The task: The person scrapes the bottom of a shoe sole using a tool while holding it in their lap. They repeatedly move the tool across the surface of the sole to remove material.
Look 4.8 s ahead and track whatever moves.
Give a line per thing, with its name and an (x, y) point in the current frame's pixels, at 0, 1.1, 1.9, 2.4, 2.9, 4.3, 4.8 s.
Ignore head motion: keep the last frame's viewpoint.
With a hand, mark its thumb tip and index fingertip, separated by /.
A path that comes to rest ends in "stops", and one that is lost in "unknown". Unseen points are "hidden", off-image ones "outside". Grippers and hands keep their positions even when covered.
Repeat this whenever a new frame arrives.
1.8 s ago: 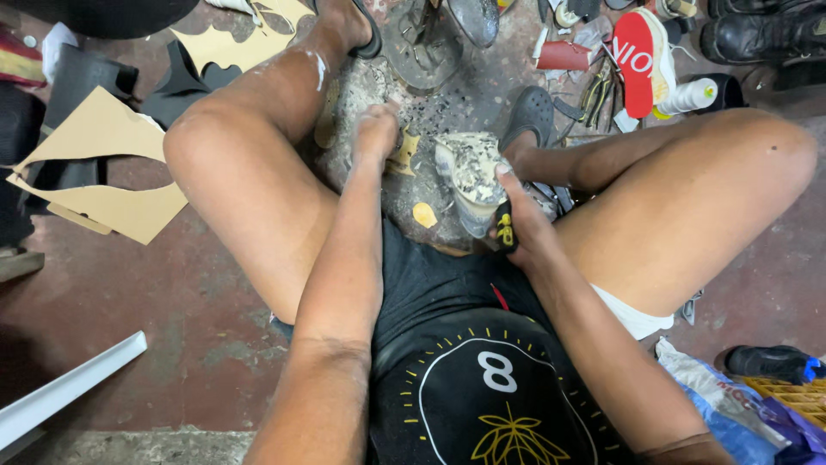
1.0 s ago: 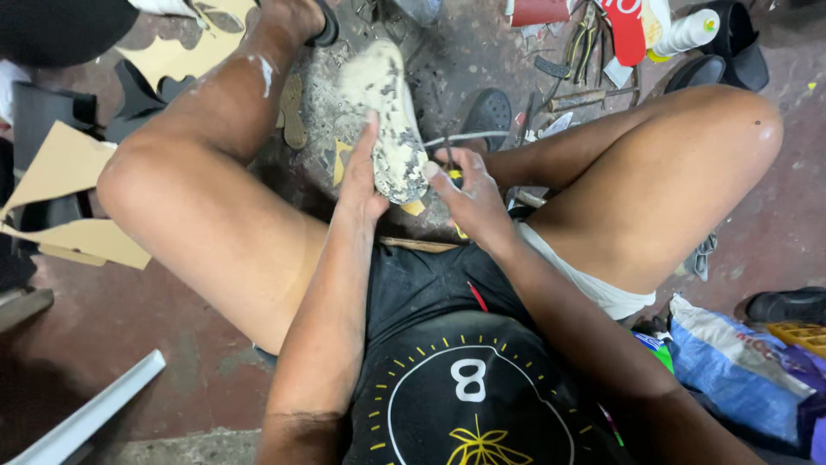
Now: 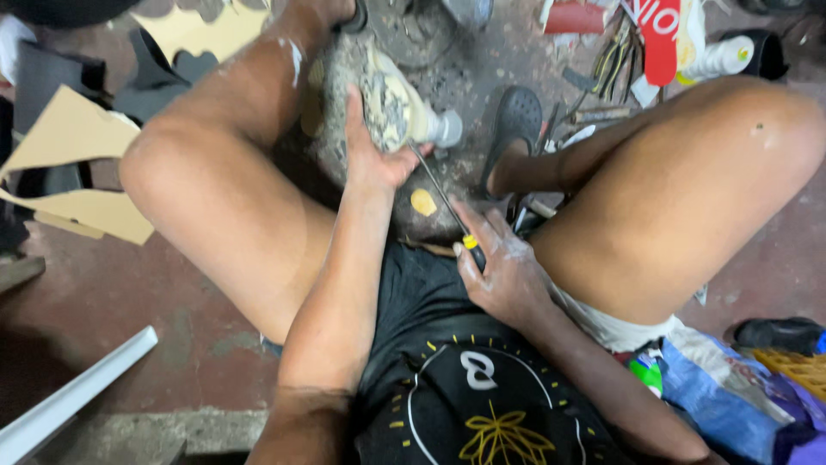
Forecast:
shoe with worn cream sole: (394, 106) (378, 131) (375, 127) (371, 140) (389, 148) (414, 144) (401, 148)
screwdriver with black and yellow handle: (457, 217) (442, 211) (439, 205) (439, 202) (443, 212) (461, 214) (454, 219)
left hand: (350, 86)/(395, 84) (346, 128)/(375, 109) (343, 124)/(368, 111) (350, 134)/(372, 124) (363, 140)/(391, 133) (400, 120)/(421, 127) (379, 123)/(407, 129)
right hand: (461, 252)/(458, 201) (446, 234)/(446, 184) (441, 237)/(443, 183) (440, 229)/(447, 177) (444, 233)/(449, 181) (464, 238)/(462, 183) (465, 247)/(459, 196)

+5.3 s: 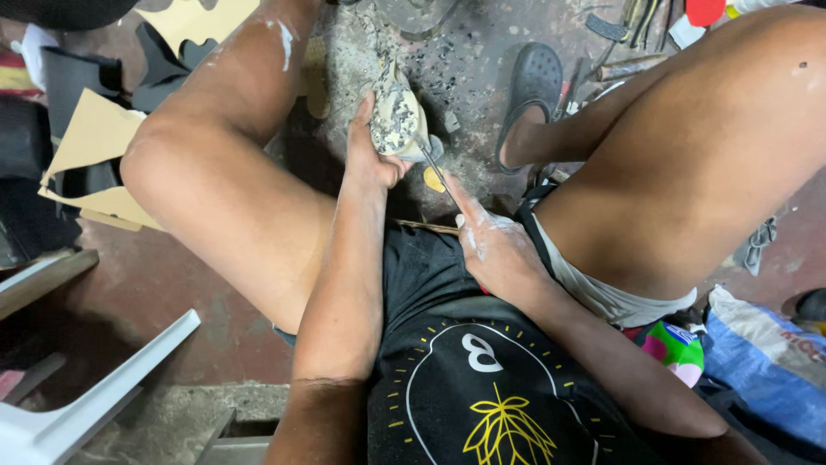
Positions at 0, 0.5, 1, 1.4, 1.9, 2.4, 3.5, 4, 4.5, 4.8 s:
shoe with worn cream sole: (395, 116) (397, 120) (382, 99) (385, 111) (383, 110) (393, 107) (365, 90) (370, 99) (372, 89) (376, 108)
screwdriver with black and yellow handle: (449, 194) (446, 197) (453, 194) (449, 193) (448, 200) (465, 232) (456, 195) (450, 197) (457, 214) (455, 201)
left hand: (367, 92)/(399, 95) (372, 97)/(404, 100) (365, 84)/(389, 80) (361, 91)/(381, 88) (364, 95)/(387, 92) (371, 91)/(401, 92) (362, 93)/(358, 78) (357, 91)/(372, 83) (371, 88)/(369, 77) (349, 98)/(377, 89)
right hand: (463, 227)/(453, 169) (457, 223)/(449, 167) (462, 222)/(456, 165) (455, 215)/(447, 159) (461, 221)/(451, 160) (457, 212)/(435, 173) (462, 223)/(460, 170) (457, 222)/(449, 161) (457, 225)/(447, 172) (454, 211)/(443, 161)

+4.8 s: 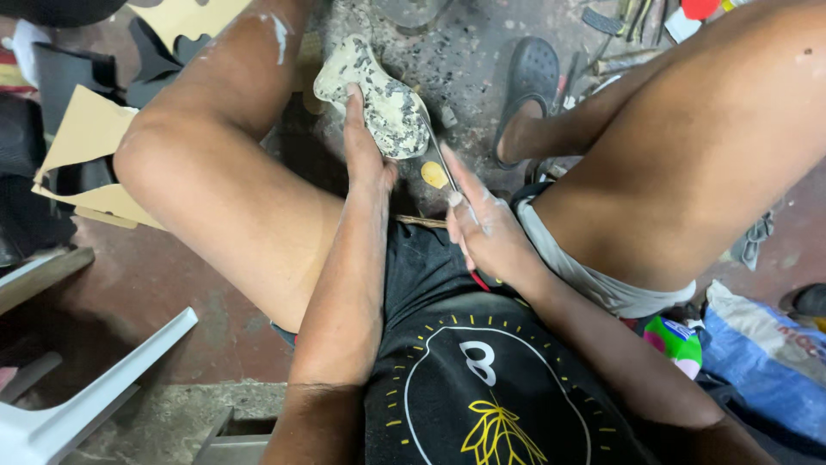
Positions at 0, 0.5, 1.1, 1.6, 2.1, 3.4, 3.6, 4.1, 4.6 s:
shoe with worn cream sole: (374, 98) (366, 88) (377, 89) (400, 96) (351, 71) (360, 80) (367, 82) (366, 72) (357, 74)
screwdriver with black and yellow handle: (454, 191) (454, 196) (455, 194) (459, 185) (450, 174) (452, 203) (459, 185) (456, 196) (455, 188)
left hand: (347, 89)/(376, 79) (347, 89)/(372, 76) (348, 86)/(377, 73) (380, 94)/(406, 85) (358, 82)/(349, 66) (357, 87)/(367, 72) (360, 90)/(366, 72) (368, 79)/(362, 54) (342, 84)/(356, 64)
right hand: (453, 201)/(442, 151) (455, 211)/(453, 152) (459, 214)/(451, 156) (460, 196)/(454, 135) (467, 215)/(457, 154) (447, 206)/(441, 153) (461, 199)/(456, 141) (457, 214)/(448, 154) (462, 210)/(452, 151)

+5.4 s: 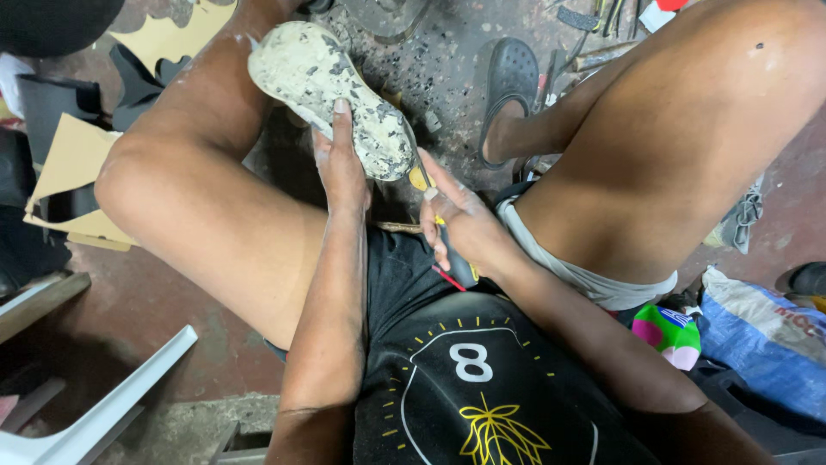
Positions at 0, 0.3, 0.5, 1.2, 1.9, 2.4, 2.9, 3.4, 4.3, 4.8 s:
shoe with worn cream sole: (336, 98) (374, 96) (371, 92) (356, 101) (355, 98) (365, 98) (371, 98) (355, 97) (372, 108) (353, 103)
screwdriver with black and yellow handle: (435, 204) (439, 172) (464, 181) (434, 197) (427, 196) (432, 194) (437, 201) (431, 194) (439, 199) (430, 188)
left hand: (338, 106)/(338, 89) (349, 110)/(374, 100) (345, 107)/(393, 103) (329, 101)/(371, 93) (335, 101)/(355, 80) (356, 106)/(360, 81) (361, 106)/(361, 81) (340, 96)/(347, 76) (361, 107)/(354, 99) (350, 102)/(346, 87)
right hand: (431, 204)/(421, 156) (443, 196)/(432, 139) (437, 194)/(464, 125) (446, 221)/(429, 169) (446, 232)/(432, 173) (444, 223)/(430, 161) (440, 218)/(426, 167) (447, 229)/(433, 170) (438, 218)/(431, 164) (445, 224)/(435, 171)

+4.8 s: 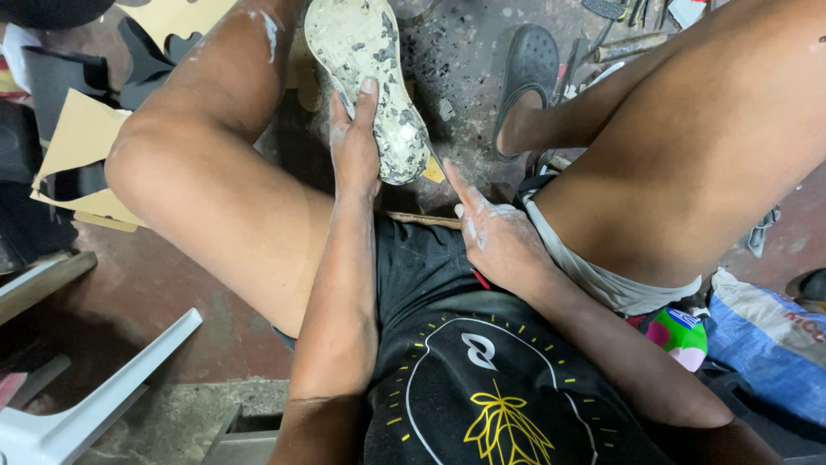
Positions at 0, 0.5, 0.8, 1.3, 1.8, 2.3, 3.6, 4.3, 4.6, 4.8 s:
shoe with worn cream sole: (370, 85) (382, 91) (381, 96) (378, 94) (374, 91) (366, 91) (361, 76) (358, 83) (387, 90) (373, 77)
screwdriver with black and yellow handle: (448, 178) (453, 190) (446, 176) (446, 176) (442, 178) (439, 178) (450, 212) (431, 173) (441, 167) (442, 176)
left hand: (367, 84)/(363, 69) (384, 90)/(371, 76) (375, 87)/(358, 82) (375, 90)/(366, 79) (371, 93)/(354, 87) (354, 87)/(350, 81) (339, 87)/(349, 65) (338, 100)/(343, 78) (350, 101)/(368, 83) (331, 100)/(340, 73)
right hand: (461, 216)/(453, 161) (456, 207)/(445, 156) (461, 211)/(450, 153) (458, 209)/(448, 152) (445, 202)/(443, 146) (454, 211)/(444, 153) (443, 200)/(430, 148) (443, 201)/(433, 147) (450, 188)/(444, 126) (456, 202)/(445, 141)

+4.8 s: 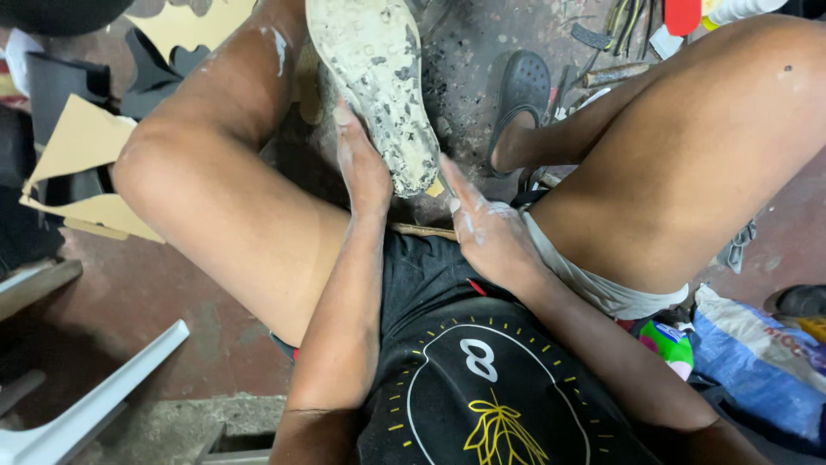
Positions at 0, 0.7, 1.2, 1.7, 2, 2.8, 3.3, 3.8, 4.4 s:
shoe with worn cream sole: (381, 90) (389, 101) (403, 107) (365, 83) (365, 91) (372, 102) (373, 107) (366, 103) (366, 101)
screwdriver with black and yellow handle: (447, 183) (464, 161) (448, 161) (435, 161) (421, 146) (431, 162) (431, 165) (418, 160) (412, 149)
left hand: (341, 110)/(348, 85) (355, 117)/(402, 95) (373, 68)/(399, 65) (327, 49)/(340, 47) (322, 60)/(355, 67) (339, 75)/(354, 77) (354, 76)/(356, 74) (342, 79)/(343, 73) (349, 76)/(350, 74)
right hand: (460, 209)/(450, 150) (419, 179)/(469, 93) (415, 177)/(446, 118) (442, 174)/(427, 120) (428, 167)/(415, 115) (439, 175)/(424, 126) (426, 174)/(419, 125) (430, 185)/(414, 132) (417, 167)/(404, 115)

